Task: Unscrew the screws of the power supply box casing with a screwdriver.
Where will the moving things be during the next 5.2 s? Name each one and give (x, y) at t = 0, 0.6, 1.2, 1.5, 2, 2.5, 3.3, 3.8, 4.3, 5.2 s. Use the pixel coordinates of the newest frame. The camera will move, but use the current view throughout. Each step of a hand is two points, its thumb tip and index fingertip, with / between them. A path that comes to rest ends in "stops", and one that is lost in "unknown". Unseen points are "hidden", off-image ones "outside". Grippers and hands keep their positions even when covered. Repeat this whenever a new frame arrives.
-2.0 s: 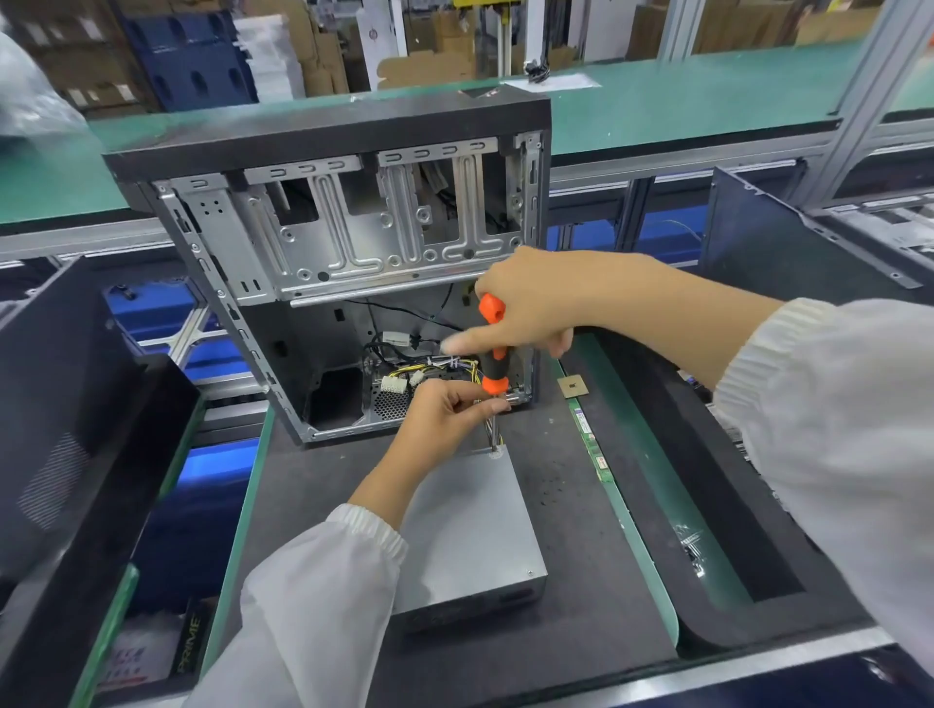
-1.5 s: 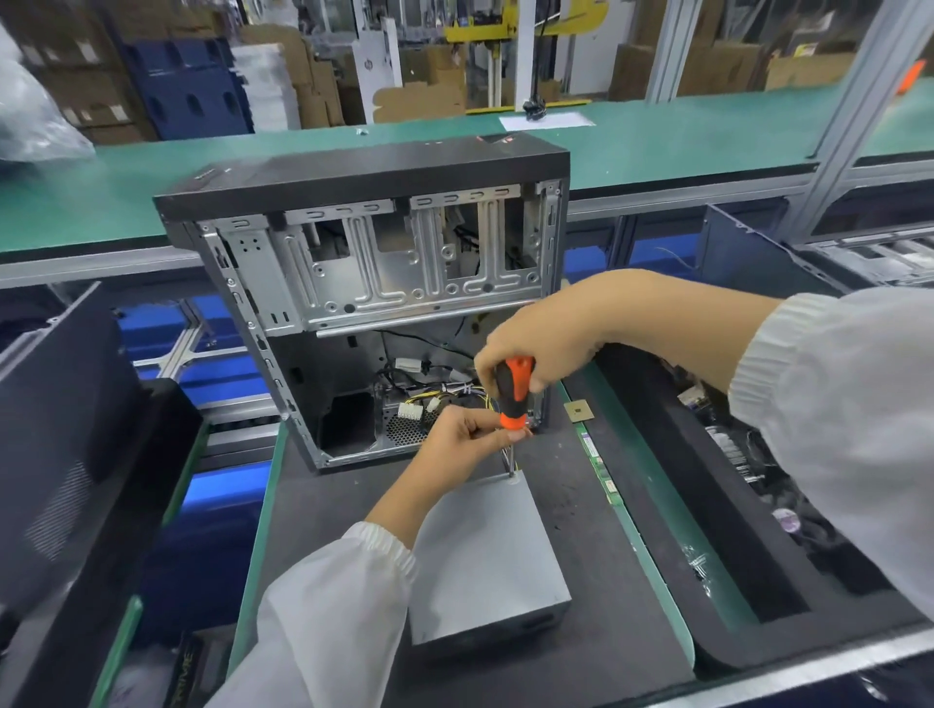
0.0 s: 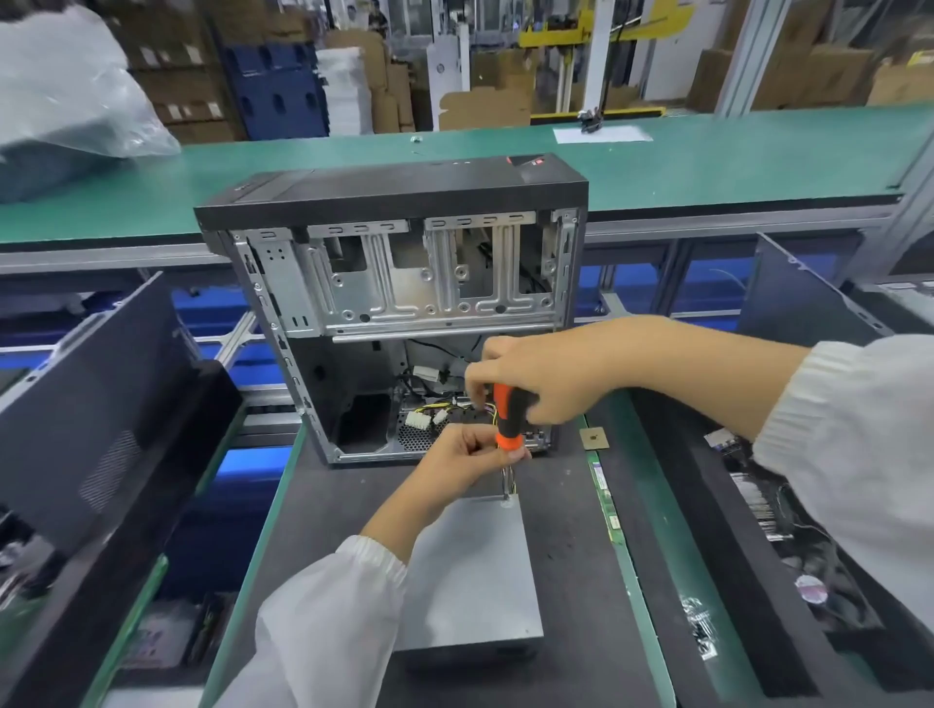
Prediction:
orange and black screwdriver: (509, 431) (516, 424) (511, 426) (515, 423) (515, 422) (508, 425) (509, 424) (523, 419) (536, 407) (539, 487)
left hand: (523, 450)/(529, 455) (528, 445)/(534, 446) (526, 444)/(528, 450) (527, 443)/(527, 447) (532, 445)/(518, 445) (530, 449)/(523, 452) (532, 454)/(528, 453) (507, 501)/(505, 483) (513, 474)/(513, 489) (505, 506)/(501, 547)
right hand: (517, 418)/(484, 403) (486, 419)/(504, 367) (516, 413)/(478, 388) (521, 404)/(484, 386) (488, 423)/(504, 375) (496, 397)/(500, 380) (515, 413)/(471, 388) (495, 384)/(533, 380) (512, 363)/(546, 366) (531, 453)/(555, 434)

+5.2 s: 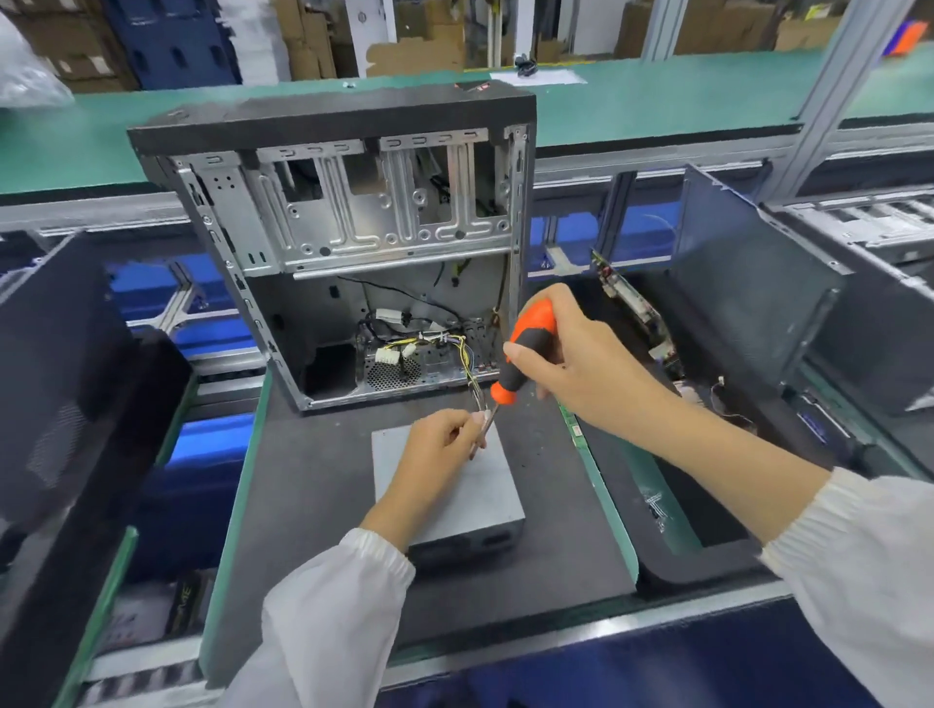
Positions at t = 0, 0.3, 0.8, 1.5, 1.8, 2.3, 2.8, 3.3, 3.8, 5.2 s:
orange and black screwdriver: (514, 375) (537, 423) (543, 442) (540, 446) (539, 449) (524, 462) (524, 448) (508, 448) (519, 444) (529, 450)
left hand: (481, 415)/(480, 451) (502, 487)/(506, 491) (511, 498)/(508, 492) (510, 498)/(507, 494) (511, 501)/(508, 495) (502, 497)/(505, 499) (532, 486)/(541, 483) (522, 476)/(532, 473) (522, 466)/(533, 474) (534, 464)/(545, 476)
right hand: (504, 345)/(524, 327) (519, 389)/(538, 358) (525, 406)/(547, 376) (523, 410)/(543, 379) (521, 413)/(542, 378) (482, 445)/(525, 397) (524, 456)/(505, 417) (509, 426)/(479, 430) (526, 460)/(479, 408) (503, 405)/(512, 394)

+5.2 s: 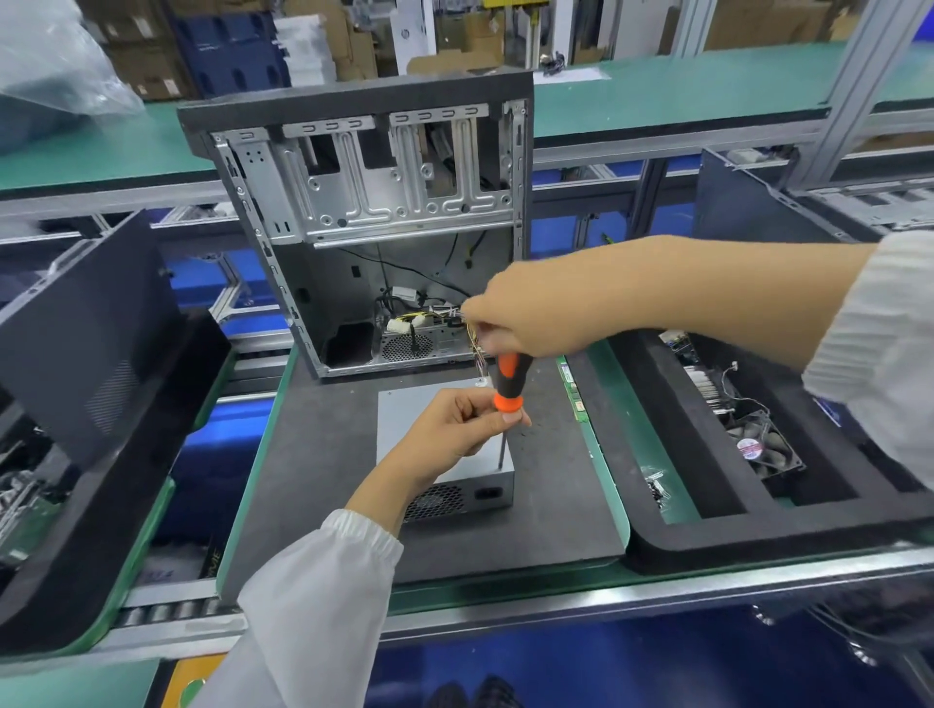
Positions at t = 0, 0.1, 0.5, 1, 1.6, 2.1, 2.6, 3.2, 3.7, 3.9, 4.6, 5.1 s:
orange and black screwdriver: (509, 391) (506, 389) (507, 391) (501, 389) (513, 390) (503, 389) (507, 390) (499, 343) (409, 381) (389, 395) (378, 408) (366, 416)
small silver screw: (499, 469) (500, 468) (500, 469) (500, 468) (500, 469) (500, 468) (501, 468) (480, 429) hidden hidden hidden hidden
left hand: (518, 409)/(527, 421) (518, 408)/(531, 420) (521, 411)/(532, 425) (515, 409)/(525, 423) (514, 412)/(526, 416) (518, 409)/(518, 411) (521, 411)/(523, 414) (488, 434)/(491, 451) (353, 454)/(372, 450) (382, 463)/(368, 485) (386, 474)/(377, 485) (375, 472)/(376, 473)
right hand: (482, 342)/(493, 335) (511, 381)/(455, 347) (514, 379)/(469, 341) (459, 365)/(520, 324) (507, 377)/(453, 340) (465, 395)/(493, 336) (468, 365)/(514, 345) (473, 305)/(506, 301) (385, 344)/(419, 338) (362, 363)/(393, 355) (349, 374)/(379, 365) (324, 387)/(369, 356)

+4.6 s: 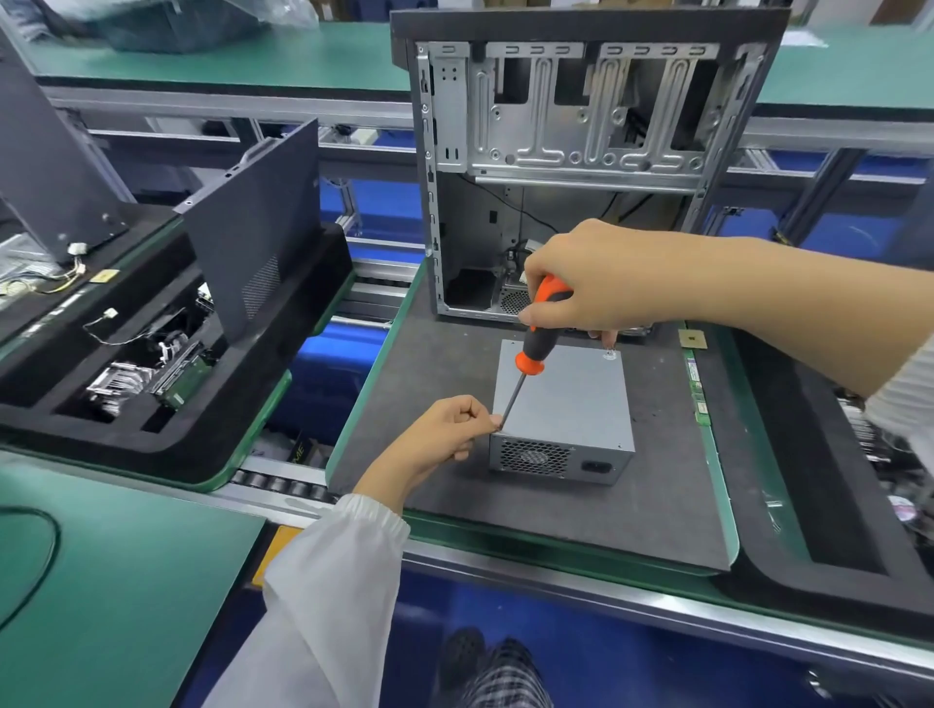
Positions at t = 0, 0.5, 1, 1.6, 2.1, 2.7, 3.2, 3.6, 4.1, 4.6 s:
orange and black screwdriver: (534, 350) (523, 355) (511, 351) (515, 352) (511, 354) (521, 349) (506, 351) stops
left hand: (501, 419)/(489, 427) (492, 415)/(493, 416) (519, 381)/(533, 368) (523, 381)/(534, 380) (524, 378)/(529, 392) (526, 380)/(534, 390) (521, 382)/(527, 387) (526, 375)/(531, 386) (529, 377)/(533, 381) (527, 376)/(529, 389)
right hand: (515, 310)/(544, 308) (491, 316)/(538, 296) (497, 332)/(491, 313) (475, 314)/(526, 294) (463, 297)/(516, 287) (526, 323)/(497, 293) (480, 345)/(484, 299) (483, 341)/(484, 288) (466, 320)/(514, 279) (485, 299)/(521, 295)

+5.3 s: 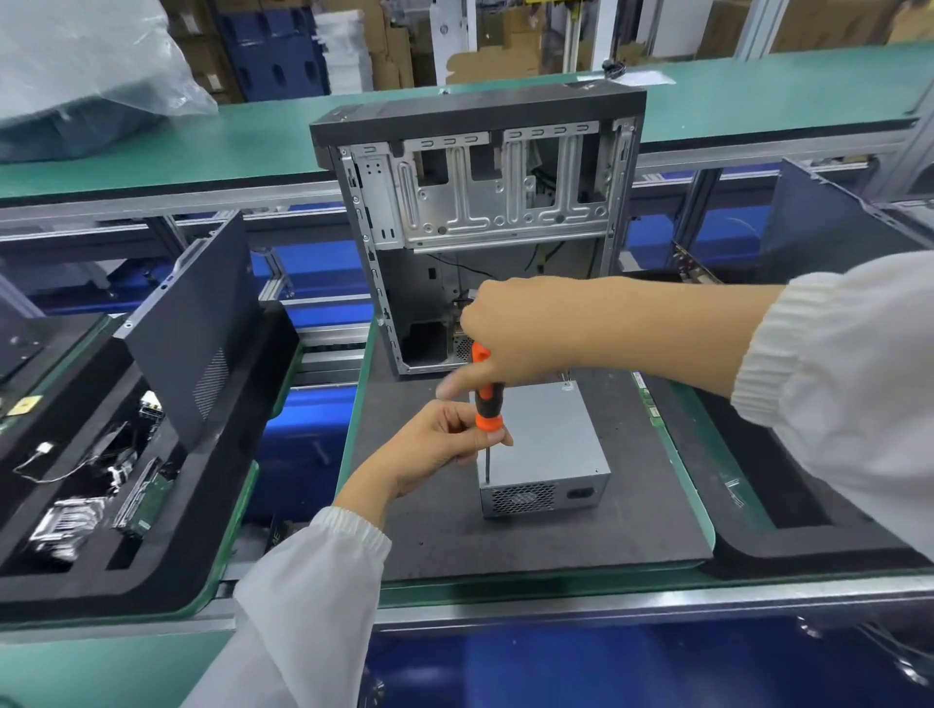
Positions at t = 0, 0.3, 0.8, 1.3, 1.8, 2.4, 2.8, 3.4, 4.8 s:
orange and black screwdriver: (489, 410) (500, 416) (492, 411) (492, 412) (488, 410) (484, 407) (484, 409) (489, 359) (518, 399)
small silver screw: (487, 483) (485, 483) (484, 482) (483, 481) (482, 481) (481, 480) (483, 480) (468, 442) hidden
left hand: (507, 432)/(516, 429) (506, 439)/(515, 431) (505, 437)/(511, 420) (507, 437)/(513, 434) (505, 434)/(507, 439) (503, 433)/(506, 426) (503, 433)/(510, 430) (484, 451)/(480, 459) (407, 460)/(426, 449)
right hand: (445, 390)/(501, 347) (477, 414)/(468, 350) (446, 405)/(481, 345) (460, 380)/(502, 353) (487, 401)/(446, 383) (440, 382)/(472, 342) (452, 393)/(487, 361) (471, 320)/(517, 313) (537, 422)/(544, 404)

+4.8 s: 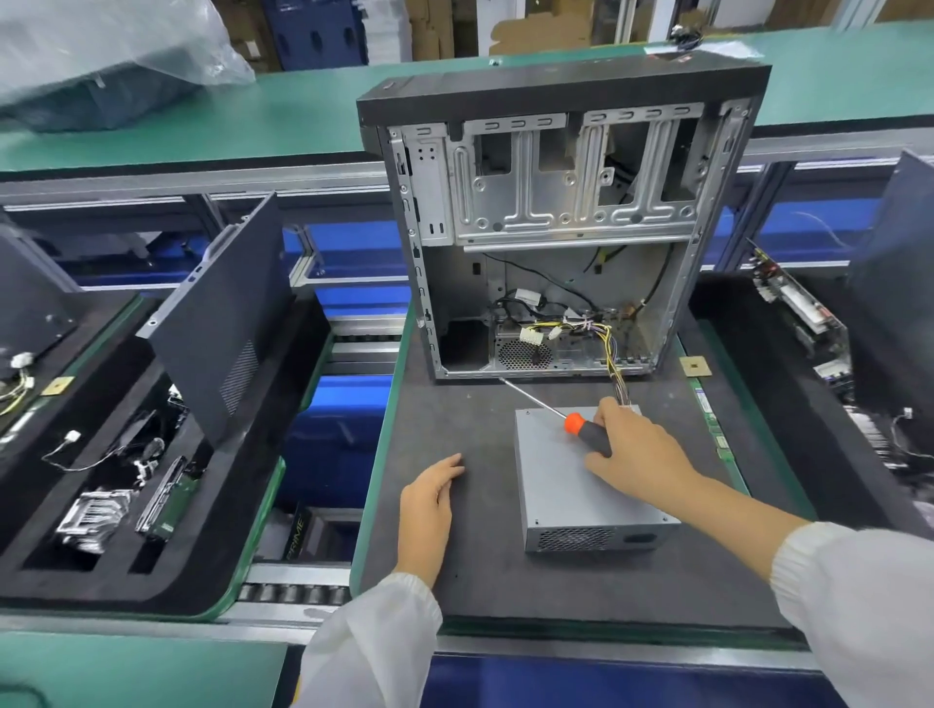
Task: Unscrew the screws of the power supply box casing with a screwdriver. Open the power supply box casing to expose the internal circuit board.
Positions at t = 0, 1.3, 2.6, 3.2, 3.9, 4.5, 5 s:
orange and black screwdriver: (572, 423) (636, 411) (655, 396) (621, 326) (494, 267) (496, 341) (540, 376)
grey metal power supply cover: (588, 466) (593, 467) (608, 453) (574, 366) (434, 346) (440, 397) (454, 418)
left hand: (443, 478)/(463, 467) (520, 449)/(501, 433) (560, 446)/(544, 426) (512, 378)/(492, 360) (397, 405)/(392, 369) (370, 392)/(370, 397) (387, 388)/(389, 397)
right hand: (593, 451)/(603, 432) (639, 449)/(642, 444) (657, 436)/(679, 449) (629, 374)/(612, 349) (504, 310)/(509, 310) (493, 367)/(498, 362) (537, 405)/(541, 396)

